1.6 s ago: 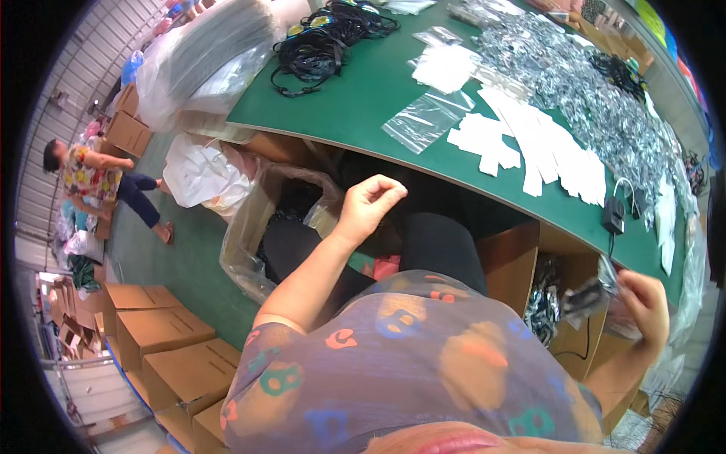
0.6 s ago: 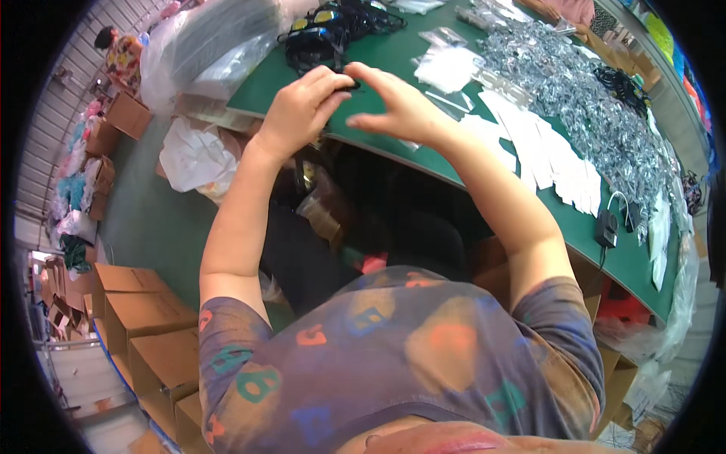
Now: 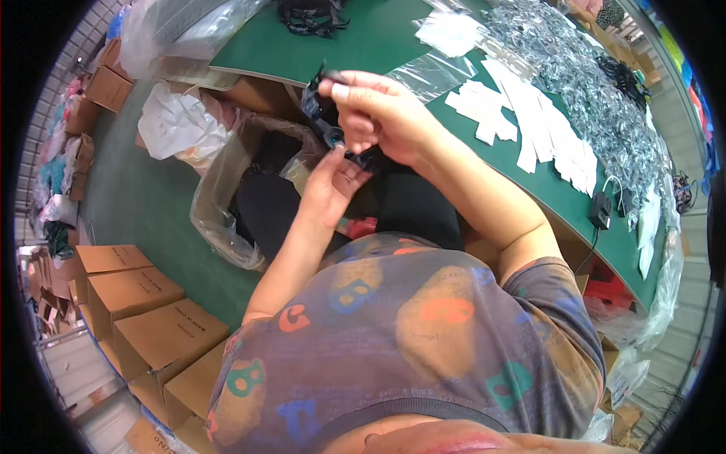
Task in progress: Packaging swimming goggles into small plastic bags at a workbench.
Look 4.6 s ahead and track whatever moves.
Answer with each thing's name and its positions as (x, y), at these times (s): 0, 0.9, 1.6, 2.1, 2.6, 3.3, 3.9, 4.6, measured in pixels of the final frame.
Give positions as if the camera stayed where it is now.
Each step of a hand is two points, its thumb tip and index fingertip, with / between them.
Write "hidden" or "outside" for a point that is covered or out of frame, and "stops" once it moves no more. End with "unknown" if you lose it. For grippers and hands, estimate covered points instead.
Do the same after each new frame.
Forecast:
black swimming goggles with mirrored lenses: (334, 127) (332, 185) (352, 188) (361, 186) (363, 175) (348, 172) (351, 179) (343, 183)
clear plastic goggle lens cover: hidden hidden hidden hidden (460, 69) (345, 165) (351, 174) (343, 177)
left hand: (328, 150)/(342, 151) (332, 182)/(343, 181) (357, 184)/(361, 176) (363, 186)/(369, 180) (366, 173)/(374, 172) (331, 165)/(347, 158) (356, 177)/(357, 167) (348, 185)/(349, 177)
right hand: (339, 88)/(321, 91) (437, 133)/(431, 129) (508, 54)/(514, 54) (527, 59)/(530, 59) (468, 75)/(466, 87) (359, 178)/(369, 182) (373, 167)/(367, 172) (515, 127)/(516, 122)

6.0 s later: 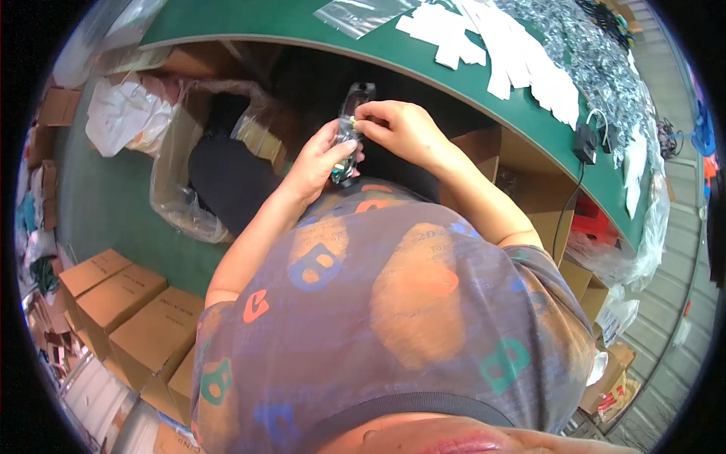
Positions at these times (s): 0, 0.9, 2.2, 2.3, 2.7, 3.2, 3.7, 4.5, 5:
black swimming goggles with mirrored lenses: (351, 134) (346, 130) (326, 115) (323, 115) (311, 113) (334, 145) (309, 163) (296, 198) (304, 189)
white paper insert strip: hidden hidden (318, 126) (315, 126) (312, 130) (334, 160) (309, 163) (295, 205) (299, 197)
left hand: (353, 140)/(356, 125) (351, 138)/(356, 128) (316, 123)/(330, 119) (313, 122)/(326, 117) (306, 134)/(301, 112) (330, 169)/(332, 145) (306, 177)/(314, 174) (298, 186)/(312, 185) (299, 171)/(324, 177)
right hand: (367, 122)/(366, 111) (456, 72)/(459, 66) (359, 113)/(348, 104) (352, 121)/(337, 119) (350, 82)/(345, 63) (348, 84)/(352, 68) (324, 96)/(326, 74) (324, 188)/(300, 170) (335, 183)/(302, 162)

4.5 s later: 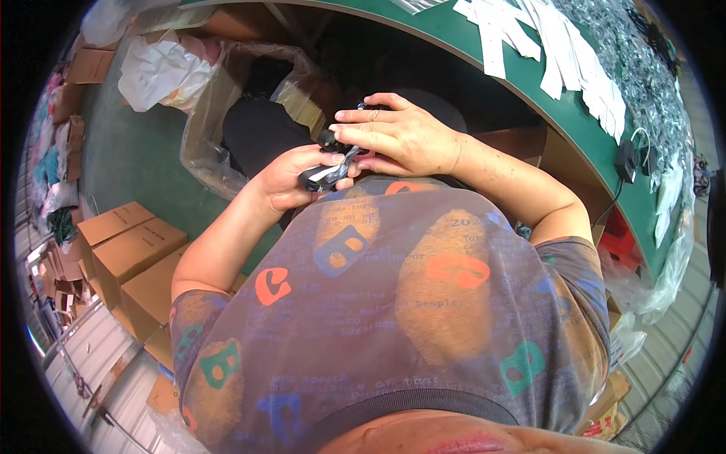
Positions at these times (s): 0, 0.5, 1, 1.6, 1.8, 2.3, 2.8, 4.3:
black swimming goggles with mirrored lenses: (335, 166) (344, 158) (391, 121) (409, 111) (403, 104) (415, 103) (377, 82) (371, 122)
clear plastic zip bag: (420, 5) (420, 5) (420, 5) (420, 5) outside (349, 116) (360, 122) (366, 86)
white paper insert strip: (332, 173) (337, 165) hidden hidden hidden (424, 94) (385, 76) hidden
left hand: (338, 153)/(352, 155) (341, 139)/(366, 148) (366, 61)/(369, 51) (346, 62)/(340, 42) (374, 47)/(379, 27) (339, 114)/(341, 113) (357, 123)/(355, 119) (352, 107)/(345, 106)
right hand: (364, 160)/(343, 137) (377, 156)/(345, 130) (400, 146)/(401, 126) (402, 145)/(400, 121) (396, 139)/(394, 117) (402, 137)/(410, 123) (364, 117)/(365, 103) (386, 143)/(396, 126)

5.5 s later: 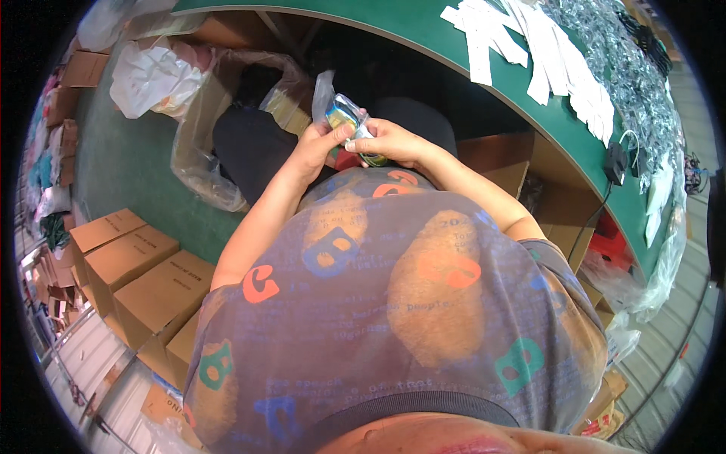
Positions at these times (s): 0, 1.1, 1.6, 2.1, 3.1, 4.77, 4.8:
black swimming goggles with mirrored lenses: (352, 123) (353, 116) (346, 112) (346, 106) (348, 113) (369, 147) (367, 147)
clear plastic zip bag: (330, 100) (344, 92) (337, 97) (338, 98) (347, 112) (368, 149) (365, 147)
left hand: (350, 124)/(356, 115) (343, 133)/(328, 111) (340, 127)/(339, 122) (343, 120)/(343, 116) (336, 134)/(330, 130) (359, 130)/(357, 114) (364, 132)/(362, 113)
right hand: (351, 146)/(343, 139) (364, 144)/(359, 120) (360, 136)/(355, 120) (358, 122)/(359, 117) (359, 127)/(358, 120) (373, 121)/(359, 129) (373, 122)/(358, 129)

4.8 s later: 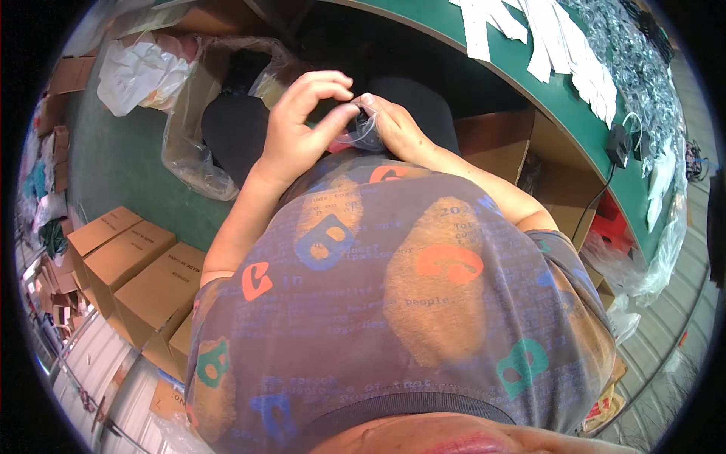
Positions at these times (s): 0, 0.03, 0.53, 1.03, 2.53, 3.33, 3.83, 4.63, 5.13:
black swimming goggles with mirrored lenses: (363, 127) (361, 128) (358, 126) (388, 127) (404, 123) (401, 125) stops
clear plastic zip bag: (362, 129) (358, 128) (356, 121) (387, 119) (403, 113) (397, 114) (397, 115) (402, 120) (397, 116)
left hand: (352, 110)/(349, 93) (356, 111)/(355, 92) (363, 141)/(359, 114) (375, 109)/(376, 106) (394, 105)/(391, 103) (400, 115)/(391, 63) (400, 116)/(388, 51) (400, 105)/(398, 93) (403, 116)/(394, 73)
right hand: (367, 100)/(352, 109) (366, 101)/(352, 109) (374, 95)/(355, 108) (413, 89)/(388, 95) (427, 93)/(423, 95) (415, 95)/(412, 92) (410, 96)/(407, 96) (410, 97)/(405, 100) (412, 98)/(409, 91)

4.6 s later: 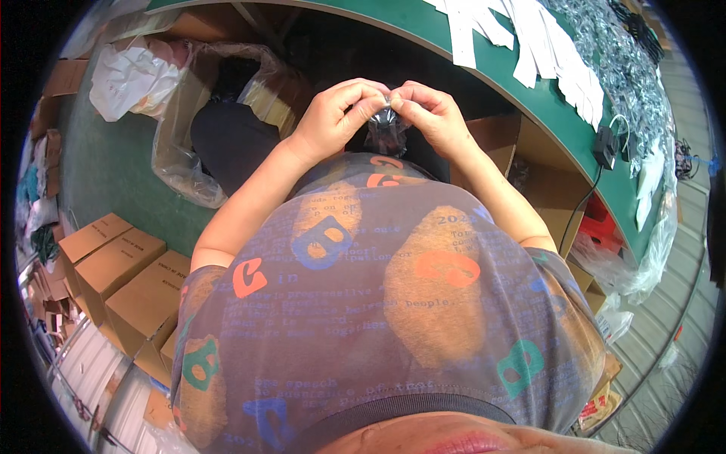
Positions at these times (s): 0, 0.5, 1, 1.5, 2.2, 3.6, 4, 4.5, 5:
black swimming goggles with mirrored lenses: (387, 133) (386, 137) (386, 138) (386, 139) (386, 141) (384, 144) (381, 134) (428, 150) hidden
clear plastic zip bag: (387, 128) (382, 124) (382, 127) (384, 130) (384, 135) (384, 142) (377, 126) (430, 146) hidden
left hand: (385, 114)/(382, 102) (388, 124)/(379, 82) (389, 123)/(375, 67) (391, 122)/(377, 64) (394, 119)/(379, 61) (394, 120)/(379, 61) (376, 112)/(378, 91) (367, 114)/(360, 106) outside
right hand: (394, 105)/(390, 108) (396, 106)/(394, 99) (391, 103)/(388, 101) (387, 103)/(388, 97) (380, 105)/(382, 96) (368, 102)/(369, 93) (394, 103)/(395, 95) (467, 141)/(464, 131) (608, 194)/(610, 180)

